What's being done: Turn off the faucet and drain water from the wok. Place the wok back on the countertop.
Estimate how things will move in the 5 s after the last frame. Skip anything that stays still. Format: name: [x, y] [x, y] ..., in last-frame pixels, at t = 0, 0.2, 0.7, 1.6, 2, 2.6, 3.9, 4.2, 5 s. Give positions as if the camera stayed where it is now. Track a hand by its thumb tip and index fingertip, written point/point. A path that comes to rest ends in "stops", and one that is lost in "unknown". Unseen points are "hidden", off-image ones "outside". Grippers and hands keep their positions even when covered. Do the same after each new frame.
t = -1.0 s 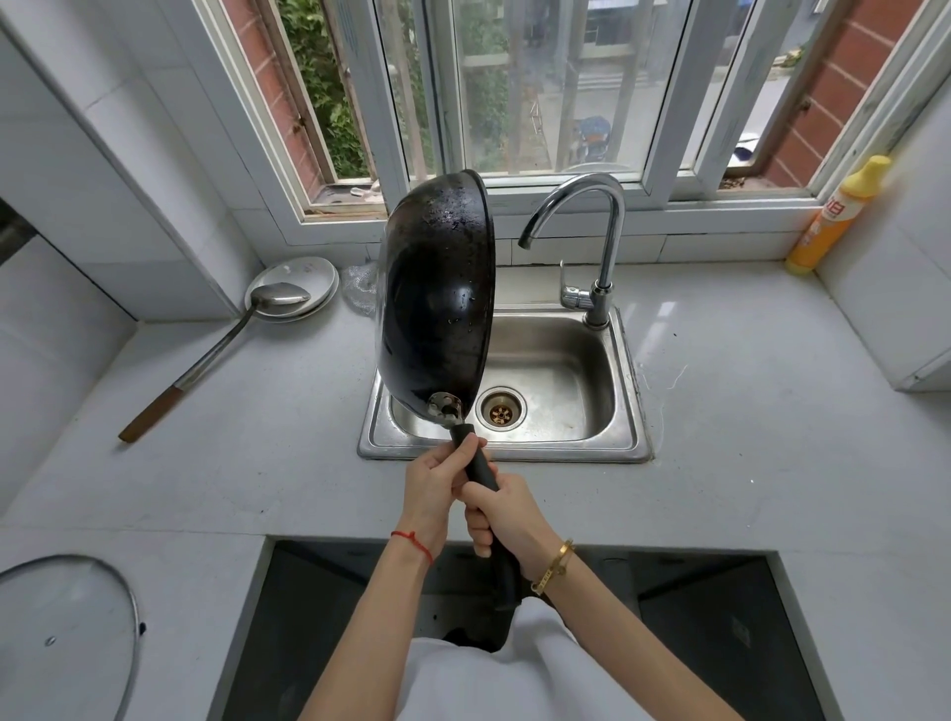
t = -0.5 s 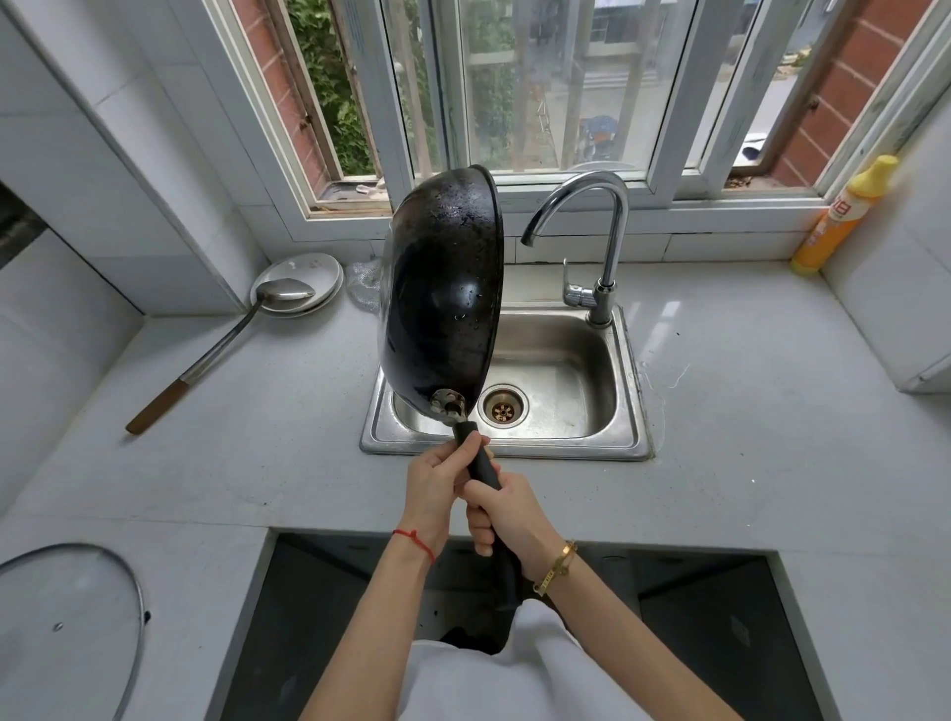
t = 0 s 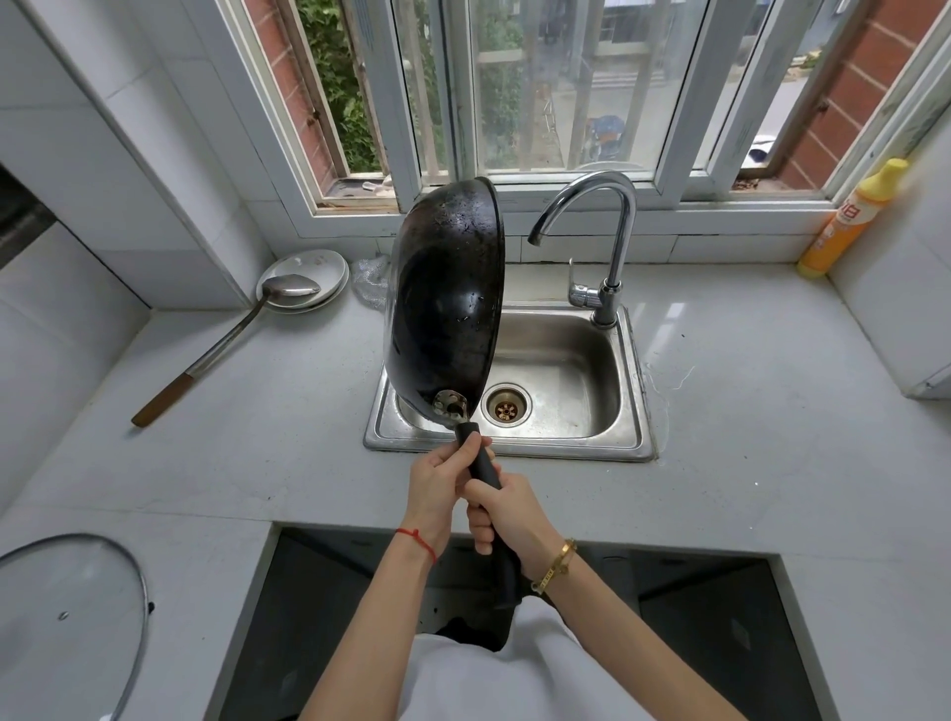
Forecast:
black wok with long handle: [446, 302] [434, 291] [428, 327] [360, 360] [457, 376] outside hidden hidden hidden
left hand: [476, 437]/[492, 447] [474, 438]/[494, 443] [509, 483]/[510, 470] [401, 552]/[433, 525] [459, 627]/[499, 601] outside outside unknown
right hand: [462, 493]/[469, 499] [466, 494]/[467, 502] [486, 518]/[491, 537] [363, 606]/[362, 620] [412, 664]/[407, 697] outside outside outside unknown

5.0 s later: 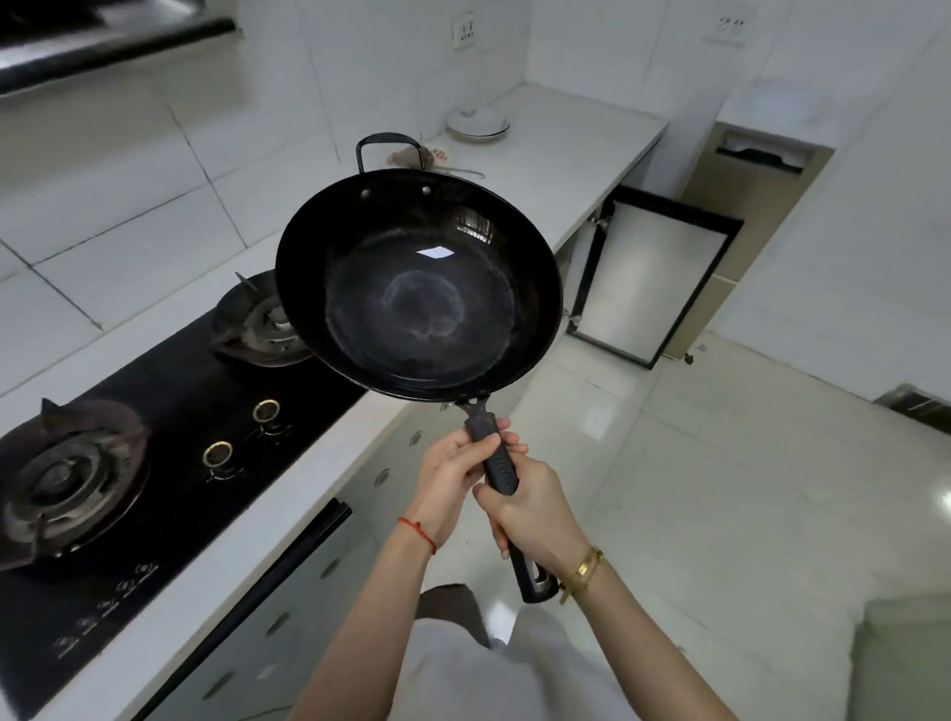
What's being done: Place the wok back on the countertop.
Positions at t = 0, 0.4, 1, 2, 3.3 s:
black wok with long handle: [421, 288] [497, 226] [514, 132] [436, 143] [393, 185]
left hand: [498, 442]/[508, 430] [549, 351]/[558, 346] [555, 227]/[562, 226] [499, 196]/[499, 196] [459, 231]/[459, 229]
right hand: [485, 484]/[491, 494] [539, 383]/[544, 388] [550, 243]/[552, 247] [508, 212]/[510, 217] [460, 245]/[461, 251]

